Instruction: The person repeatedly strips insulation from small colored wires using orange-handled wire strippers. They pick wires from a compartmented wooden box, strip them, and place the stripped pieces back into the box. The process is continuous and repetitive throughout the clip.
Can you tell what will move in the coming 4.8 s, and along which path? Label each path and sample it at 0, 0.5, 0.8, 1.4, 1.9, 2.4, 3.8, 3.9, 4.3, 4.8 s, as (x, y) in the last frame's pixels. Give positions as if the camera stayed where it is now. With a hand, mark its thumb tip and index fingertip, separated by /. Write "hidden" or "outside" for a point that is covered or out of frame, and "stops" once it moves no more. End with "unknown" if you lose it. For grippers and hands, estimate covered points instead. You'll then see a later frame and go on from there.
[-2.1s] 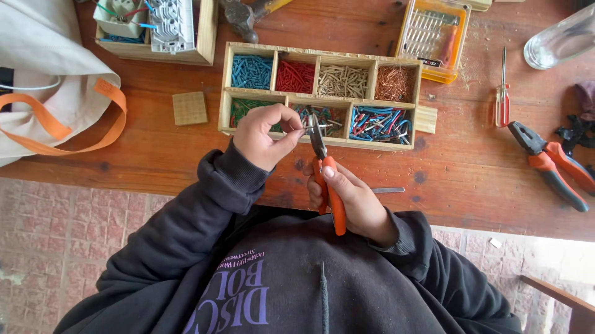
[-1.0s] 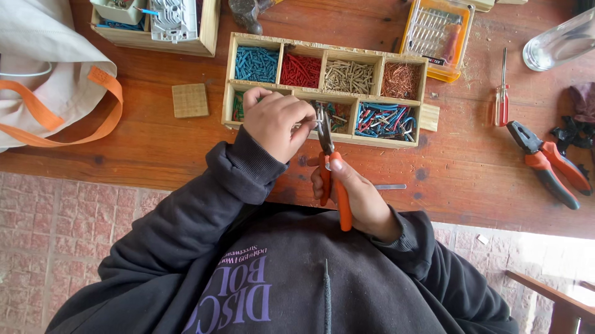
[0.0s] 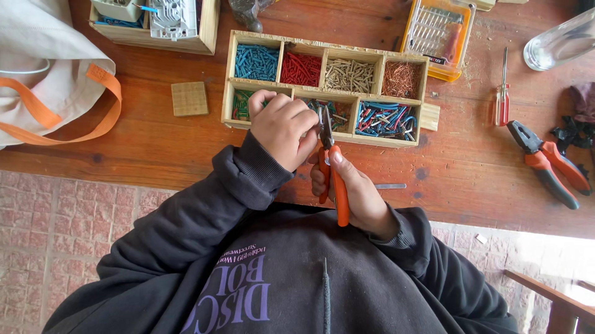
orange-handled wire cutters: (330, 157) (329, 156) (331, 163) (331, 164) (334, 162) (334, 162) (386, 192) (389, 191) (385, 185) (362, 168)
short white wire: (319, 123) (315, 122) (312, 121) (315, 119) (320, 111) (320, 113) hidden hidden hidden hidden
straight blue wire: hidden hidden hidden hidden hidden hidden hidden hidden (377, 115) (348, 116)
left hand: (316, 127)/(311, 128) (313, 123)/(311, 125) (308, 121)/(304, 125) (308, 118)/(304, 123) (307, 112)/(304, 122) (305, 109)/(306, 122) (366, 118)/(367, 114) (365, 118)/(366, 115) (363, 113)/(366, 113) (329, 115)/(324, 118)
right hand: (335, 154)/(309, 162) (330, 154)/(310, 163) (329, 174)/(311, 167) (329, 188)/(310, 169) (334, 181)/(315, 169) (326, 171)/(317, 175) (378, 218)/(367, 196) (380, 217)/(370, 195) (375, 206)/(362, 188) (354, 181)/(337, 176)

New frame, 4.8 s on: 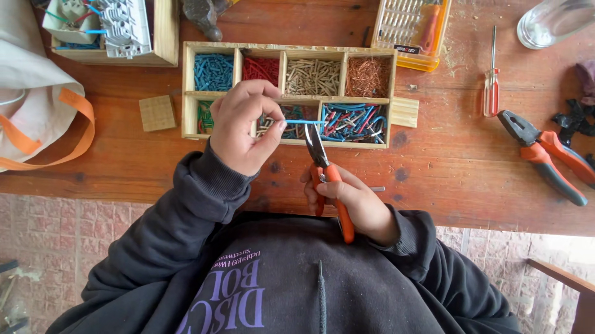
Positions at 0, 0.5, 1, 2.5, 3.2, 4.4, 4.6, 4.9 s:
orange-handled wire cutters: (326, 173) (306, 169) (303, 168) (363, 197) (339, 190) (297, 172) (306, 184) (320, 195)
straight blue wire: (304, 122) (283, 131) (273, 130) hidden hidden hidden hidden hidden
short dark wire: hidden hidden hidden hidden (312, 123) (273, 121) hidden hidden
left hand: (283, 122)/(277, 125) (266, 135)/(260, 136) (261, 127)/(255, 131) (343, 100)/(338, 106) (312, 108)/(322, 102) (268, 120)/(266, 122) (266, 120)/(268, 118) (299, 133)/(300, 125)
right hand: (317, 188)/(303, 182) (295, 184)/(289, 179) (292, 178)/(292, 179) (350, 223)/(341, 201) (327, 205)/(312, 187) (290, 178)/(279, 179) (290, 198)/(282, 186) (302, 221)/(295, 198)

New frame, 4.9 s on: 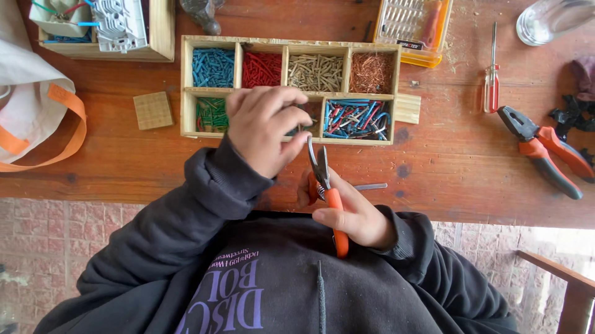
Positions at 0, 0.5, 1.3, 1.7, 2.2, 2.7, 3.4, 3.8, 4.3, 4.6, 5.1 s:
orange-handled wire cutters: (328, 193) (372, 196) (353, 196) (326, 188) (301, 170) (304, 166) (339, 190) (391, 193) (385, 189) (386, 188) (392, 189)
red wire: hidden hidden (334, 121) (297, 115) (283, 128) (278, 123) hidden hidden hidden hidden hidden
left hand: (304, 130)/(306, 122) (327, 126)/(319, 129) (320, 127)/(318, 124) (280, 128)/(282, 126) (266, 135)/(268, 133) (270, 122)/(271, 123) (304, 127)/(310, 114) (349, 120)/(350, 115) (301, 112)/(303, 109) (306, 115)/(309, 112) (336, 116)/(332, 121)
right hand: (311, 219)/(302, 196) (356, 225)/(338, 185) (349, 217)/(315, 182) (319, 220)/(307, 199) (292, 191)/(294, 192) (294, 181)/(295, 185) (333, 218)/(311, 182) (387, 227)/(356, 179) (385, 221)/(350, 177) (383, 219)/(350, 174) (387, 221)/(355, 174)

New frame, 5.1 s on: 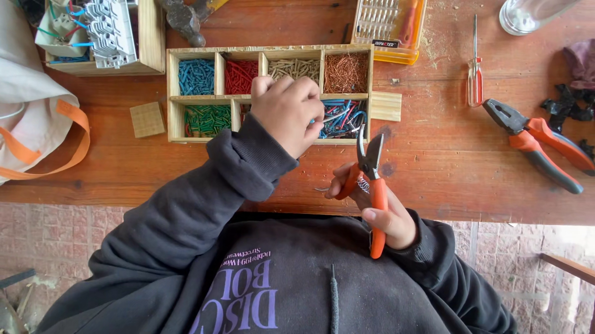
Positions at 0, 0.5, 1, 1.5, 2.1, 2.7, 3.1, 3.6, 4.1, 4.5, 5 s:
orange-handled wire cutters: (369, 186) (336, 177) (297, 168) (294, 163) (296, 169) (290, 161) (290, 161) (292, 165) (298, 168) (303, 199) (348, 206)
curved white wire: hidden (314, 115) (276, 114) (276, 119) (268, 128) (269, 131) (269, 129) (270, 123) hidden hidden hidden
left hand: (317, 116)/(312, 121) (300, 115)/(294, 117) (263, 112)/(255, 118) (263, 118)/(254, 118) (265, 124)/(259, 124) (265, 130)/(260, 132) (265, 127)/(261, 131) (264, 122)/(256, 128) (261, 119)/(253, 123) (280, 117)/(279, 111) (344, 120)/(333, 113)
right hand: (362, 217)/(336, 172) (326, 197)/(314, 179) (288, 181)/(284, 182) (284, 172)/(290, 188) (289, 181)/(287, 192) (286, 169)/(272, 171) (286, 164)/(275, 176) (299, 167)/(274, 179) (306, 168)/(277, 175) (299, 229)/(281, 205) (345, 249)/(318, 209)

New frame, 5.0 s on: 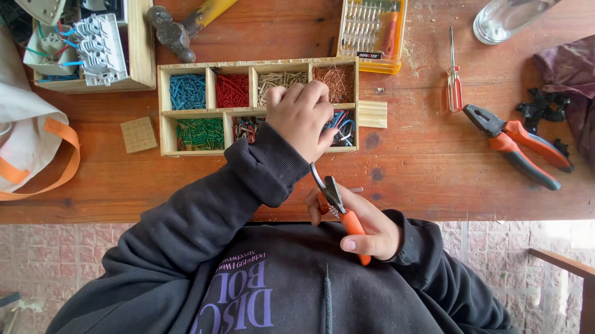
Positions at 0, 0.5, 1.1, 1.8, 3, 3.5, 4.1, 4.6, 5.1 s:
orange-handled wire cutters: (340, 212) (350, 210) (354, 200) (310, 167) (282, 172) (291, 184) (330, 215) (348, 211) (353, 215)
short blue wire: hidden hidden (318, 114) (267, 137) (262, 135) hidden hidden hidden hidden
left hand: (333, 128)/(322, 122) (334, 128)/(328, 123) (326, 118)/(327, 116) (279, 138)/(279, 132) (263, 134)/(251, 132) (259, 131)/(257, 131) (346, 143)/(343, 130) (346, 134)/(340, 134) (333, 135)/(327, 134)
right hand: (340, 254)/(312, 215) (354, 249)/(321, 210) (356, 232)/(325, 196) (292, 200)/(287, 128) (276, 175)/(272, 184) (288, 195)/(274, 182) (325, 255)/(304, 215) (348, 249)/(317, 206) (356, 254)/(323, 210)

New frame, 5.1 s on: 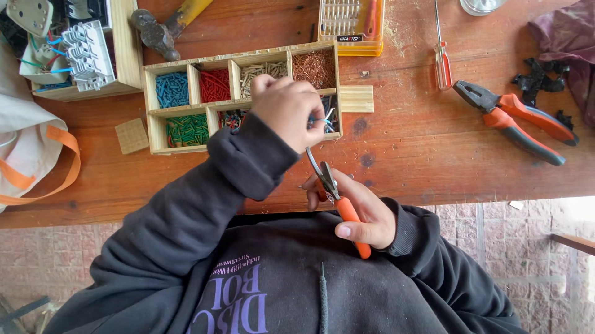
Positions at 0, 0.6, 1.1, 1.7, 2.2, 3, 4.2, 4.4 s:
orange-handled wire cutters: (337, 199) (308, 153) (288, 142) (283, 176) (268, 164) (274, 164) stops
bent blue wire: (316, 120) (269, 117) (246, 121) (239, 130) (245, 131) (244, 131) (238, 121) (240, 127)
left hand: (320, 123)/(314, 122) (267, 118)/(269, 116) (251, 124)/(252, 115) (241, 130)/(235, 124) (244, 126)/(238, 125) (243, 124)/(240, 127) (235, 120)/(236, 130) (236, 125)/(228, 123)
right hand: (338, 237)/(308, 197) (313, 180)/(285, 139) (296, 163)/(266, 129) (272, 194)/(272, 174) (261, 163)/(256, 179) (262, 176)/(266, 177) (268, 182)/(261, 174) (268, 188)/(260, 169)

